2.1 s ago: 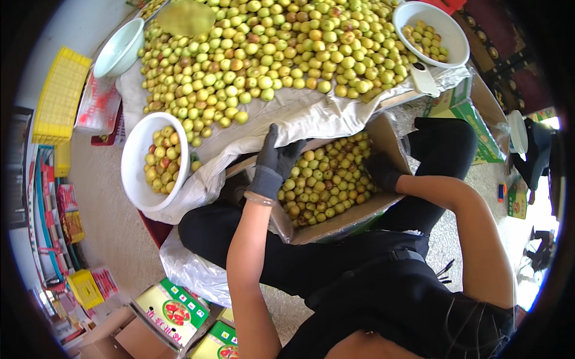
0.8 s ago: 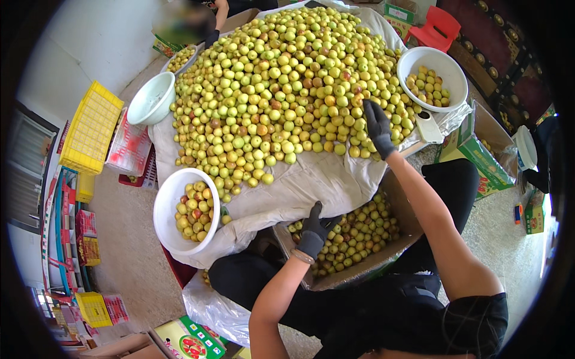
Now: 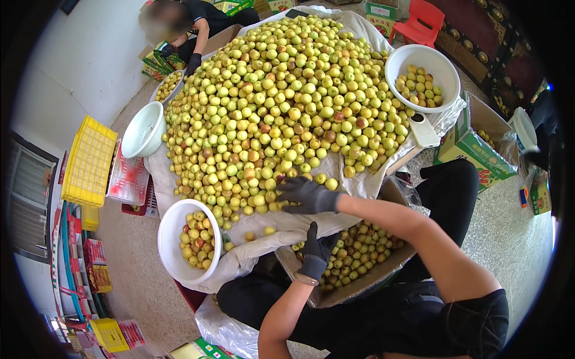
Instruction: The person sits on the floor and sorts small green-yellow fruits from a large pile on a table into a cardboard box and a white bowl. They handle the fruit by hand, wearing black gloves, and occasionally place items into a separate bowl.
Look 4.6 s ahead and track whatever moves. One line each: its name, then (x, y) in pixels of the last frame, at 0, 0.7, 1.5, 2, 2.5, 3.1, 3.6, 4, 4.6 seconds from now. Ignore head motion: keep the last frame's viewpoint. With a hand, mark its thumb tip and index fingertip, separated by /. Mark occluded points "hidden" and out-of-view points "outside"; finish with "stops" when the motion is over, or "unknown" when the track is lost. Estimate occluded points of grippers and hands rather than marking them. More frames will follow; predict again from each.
red-blushed fruit: hidden hidden (322, 227) (285, 220) (302, 224) (325, 224) (314, 221) stops
orange-yellow fruit: hidden hidden hidden (275, 171) (312, 231) (330, 236) (319, 233) stops
red-blushed fruit: hidden hidden hidden hidden hidden (361, 161) (328, 218) stops
left hand: (314, 224)/(325, 221) (320, 213)/(333, 213) (314, 213)/(325, 218) (265, 215)/(283, 206) (292, 215)/(308, 215) (315, 216)/(331, 218) (304, 214)/(321, 210) (299, 211)/(317, 208) (305, 213)/(323, 206)
right hand: (287, 211)/(279, 199) (328, 152)/(332, 149) (279, 176)/(276, 172) (269, 174)/(268, 171) (326, 202)/(323, 183) (361, 169)/(356, 152) (355, 140)/(353, 132) (352, 114)/(350, 100) (336, 186)/(337, 176)

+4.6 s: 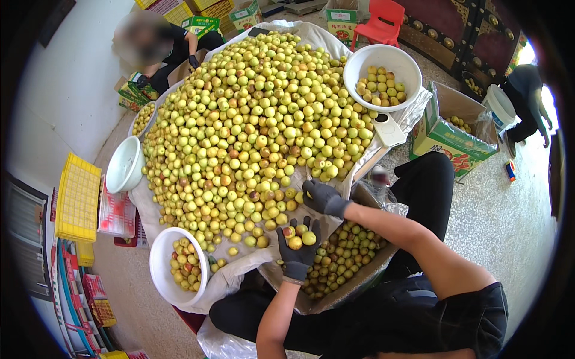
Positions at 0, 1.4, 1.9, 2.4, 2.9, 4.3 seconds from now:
red-blushed fruit: (289, 232) (257, 245) hidden hidden hidden hidden
orange-yellow fruit: (295, 242) (265, 255) (183, 278) hidden hidden hidden
red-blushed fruit: (301, 231) (271, 243) hidden hidden hidden hidden
green-yellow fruit: (309, 238) (281, 253) (188, 267) hidden hidden hidden
green-yellow fruit: hidden hidden hidden hidden (208, 244) (202, 315)
left hand: (279, 228)/(294, 220) (253, 243)/(263, 225) (183, 262)/(174, 256) (219, 241)/(225, 234) (261, 229)/(270, 227) (309, 239)/(303, 237)
right hand: (305, 199)/(305, 189) (270, 238)/(262, 225) (231, 141)/(221, 132) (223, 121)/(213, 107) (193, 238)/(196, 241) (209, 314)/(195, 307)

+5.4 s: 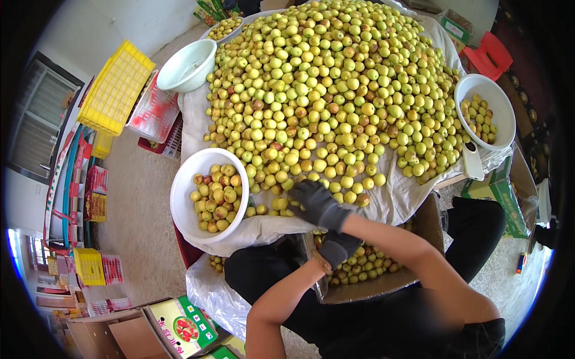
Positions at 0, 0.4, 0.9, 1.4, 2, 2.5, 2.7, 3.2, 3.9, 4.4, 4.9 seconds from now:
yellow fruit with red patch: hidden hidden hidden (326, 175) (354, 220) (341, 216) (351, 217) (335, 212) (317, 210) hidden hidden
left hand: (362, 233)/(359, 219) (362, 238)/(359, 224) (363, 235)/(358, 225) (338, 188)/(315, 174) (358, 204)/(363, 211) (340, 199)/(348, 197) (351, 201)/(360, 198) (329, 193)/(329, 187) (295, 189)/(314, 179) (222, 193)/(215, 196) (307, 198)/(314, 196)
right hand: (291, 207)/(293, 192) (365, 153)/(366, 144) (308, 156)/(309, 154) (330, 165)/(320, 176) (316, 115)/(333, 114) (293, 138)/(289, 130) (316, 133)/(314, 128) (307, 152)/(306, 145) (324, 189)/(320, 178) (352, 121)/(353, 117) (296, 164)/(292, 149)

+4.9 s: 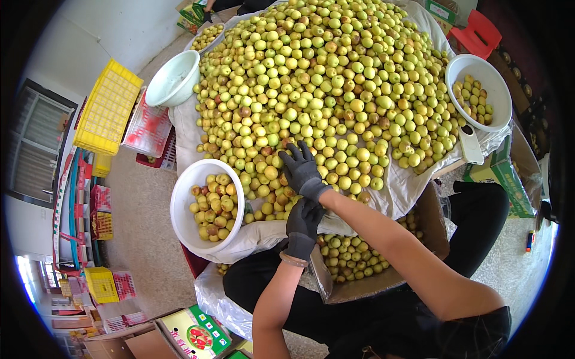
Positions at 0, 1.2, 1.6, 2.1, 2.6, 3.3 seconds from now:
left hand: (301, 200)/(308, 197) (335, 205)/(340, 206) (308, 199)/(311, 191) (220, 215)/(232, 198) (370, 222)/(369, 221) (366, 224)/(365, 222)
right hand: (287, 167)/(281, 152) (304, 176)/(302, 166) (303, 192)/(293, 173) (352, 153)/(347, 140) (325, 140)/(331, 129) (378, 138)/(380, 133)

